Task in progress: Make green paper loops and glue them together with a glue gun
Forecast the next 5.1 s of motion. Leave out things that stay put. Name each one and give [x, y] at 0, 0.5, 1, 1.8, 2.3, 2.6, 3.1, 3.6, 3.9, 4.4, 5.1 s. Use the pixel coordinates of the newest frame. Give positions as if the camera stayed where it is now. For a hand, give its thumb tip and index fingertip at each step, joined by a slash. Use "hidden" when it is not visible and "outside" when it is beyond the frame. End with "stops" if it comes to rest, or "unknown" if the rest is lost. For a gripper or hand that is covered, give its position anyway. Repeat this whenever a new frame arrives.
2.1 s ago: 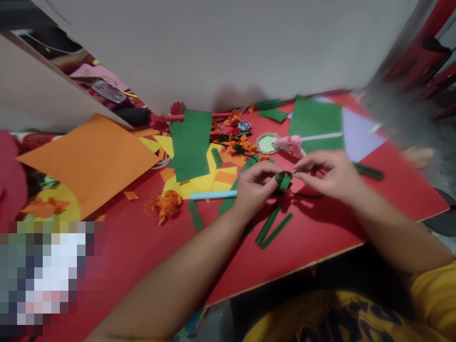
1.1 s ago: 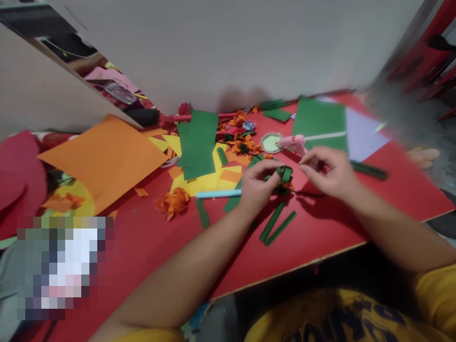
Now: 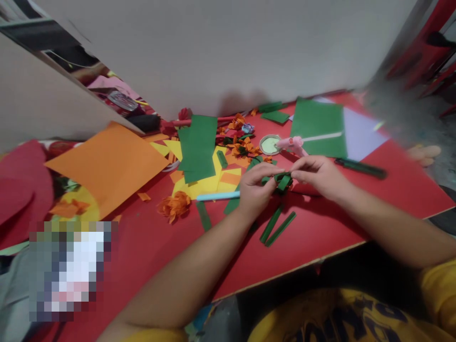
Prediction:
green paper loop bundle: [283, 181] [281, 176] [284, 176] [283, 174] [286, 174] [287, 180] [285, 181] [285, 180] [281, 174] stops
left hand: [281, 173]/[284, 173] [281, 170]/[279, 168] [280, 173]/[285, 168] [279, 172]/[282, 167] [283, 171]/[284, 167] [283, 180]/[289, 167] [284, 182]/[288, 167] [286, 182]/[287, 167] [281, 171]/[283, 164] [285, 169]/[279, 164] [284, 167]/[277, 163]
right hand: [287, 177]/[289, 175] [290, 176]/[285, 178] [291, 176]/[290, 177] [290, 174]/[289, 174] [292, 172]/[293, 176] [291, 176]/[293, 180] [290, 183]/[289, 184] [289, 184]/[289, 185] [291, 176]/[288, 173] [288, 181]/[286, 179] [289, 179]/[284, 178]

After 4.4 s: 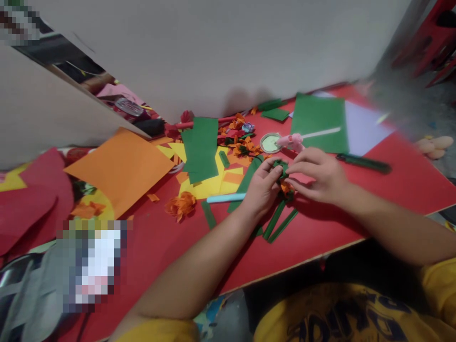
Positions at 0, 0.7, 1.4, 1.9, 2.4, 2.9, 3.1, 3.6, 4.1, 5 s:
left hand: [284, 166]/[279, 162] [284, 165]/[277, 160] [284, 164]/[276, 162] [281, 161]/[276, 161] [281, 163]/[275, 162] [283, 162]/[275, 163] [282, 161]/[276, 163] [275, 157]/[272, 161] [279, 161]/[272, 159] [275, 157]/[272, 163]
right hand: [288, 179]/[285, 177] [289, 176]/[284, 175] [289, 173]/[290, 177] [297, 172]/[297, 172] [292, 171]/[290, 174] [292, 172]/[293, 176] [296, 171]/[297, 173] [302, 157]/[310, 159] [293, 171]/[292, 175] [295, 174]/[301, 174]

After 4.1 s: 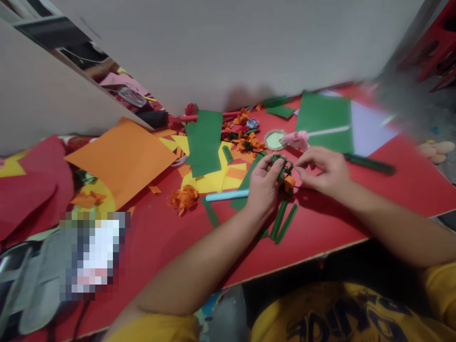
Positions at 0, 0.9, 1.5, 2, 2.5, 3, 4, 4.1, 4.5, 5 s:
right hand: [298, 168]/[298, 172] [301, 172]/[307, 172] [310, 153]/[314, 152] [302, 162]/[307, 151] [307, 165]/[310, 160] [339, 240]/[313, 221] [296, 169]/[298, 175] [296, 171]/[298, 175] [298, 169]/[300, 174] [313, 160]/[316, 168]

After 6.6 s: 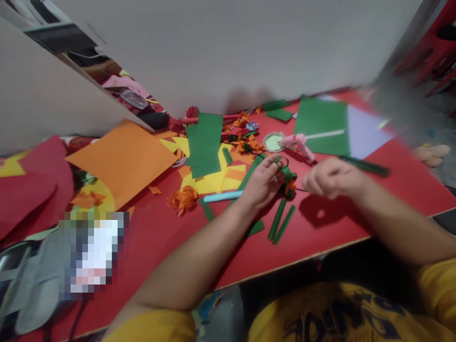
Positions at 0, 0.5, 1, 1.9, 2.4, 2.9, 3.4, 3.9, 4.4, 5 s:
green paper loop bundle: [286, 169] [291, 171] [307, 162] [232, 187] [268, 194] [229, 153] [227, 206] [263, 175] [260, 165] [262, 164]
narrow green paper strip: [277, 219] [277, 219] [277, 219] [277, 219] [277, 219] [277, 219] [277, 219] [275, 220] [274, 174] [277, 176]
left hand: [282, 161]/[277, 157] [284, 168]/[283, 161] [306, 193]/[301, 167] [226, 204]/[235, 178] [277, 209]/[287, 179] [237, 163]/[235, 150] [223, 211]/[224, 202] [265, 173]/[268, 170] [271, 165]/[266, 172] [273, 168]/[271, 167]
right hand: [329, 190]/[336, 204] [295, 161]/[298, 156] [313, 155]/[306, 152] [307, 158]/[305, 149] [281, 235]/[263, 179] [285, 192]/[270, 176] [285, 188]/[277, 182] [278, 208]/[277, 207] [276, 184]/[281, 179] [276, 190]/[279, 170]

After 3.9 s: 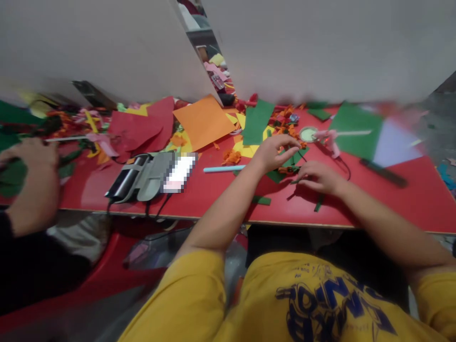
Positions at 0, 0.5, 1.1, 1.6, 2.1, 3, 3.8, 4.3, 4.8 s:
green paper loop bundle: [296, 152] [295, 145] [296, 145] [298, 148] [299, 150] [303, 163] [303, 163] [300, 164] [297, 169]
narrow green paper strip: [294, 188] [304, 153] [305, 156] [304, 156] [305, 156] [309, 160] [308, 161] [307, 154] [309, 162]
left hand: [298, 149]/[300, 150] [303, 146]/[297, 152] [304, 150]/[301, 150] [306, 151]/[302, 151] [305, 152]/[303, 152] [304, 157]/[309, 157] [304, 155]/[309, 151] [305, 152]/[302, 153] [305, 174]/[304, 169]
right hand: [298, 181]/[298, 181] [303, 162]/[306, 161] [301, 167]/[307, 155] [305, 171]/[296, 167] [305, 167]/[298, 167] [303, 164]/[307, 164] [308, 163]/[307, 164] [311, 156]/[312, 154] [315, 162]/[317, 158]

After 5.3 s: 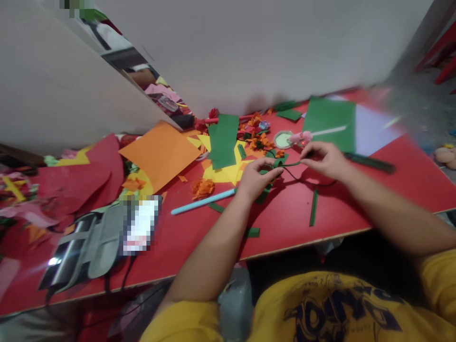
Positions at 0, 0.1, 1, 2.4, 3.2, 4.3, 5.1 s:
green paper loop bundle: [274, 168] [275, 168] [285, 172] [285, 175] [288, 171] [284, 177] [286, 180]
left hand: [284, 170]/[277, 168] [284, 169]/[274, 167] [280, 164]/[281, 170] [285, 167]/[286, 163] [294, 171]/[290, 164] [283, 167]/[286, 166] [283, 172]/[286, 173]
right hand: [297, 163]/[301, 160] [297, 161]/[300, 159] [288, 169]/[291, 161] [287, 166]/[287, 159] [288, 163]/[287, 161] [286, 170]/[289, 166] [287, 173]/[291, 169]

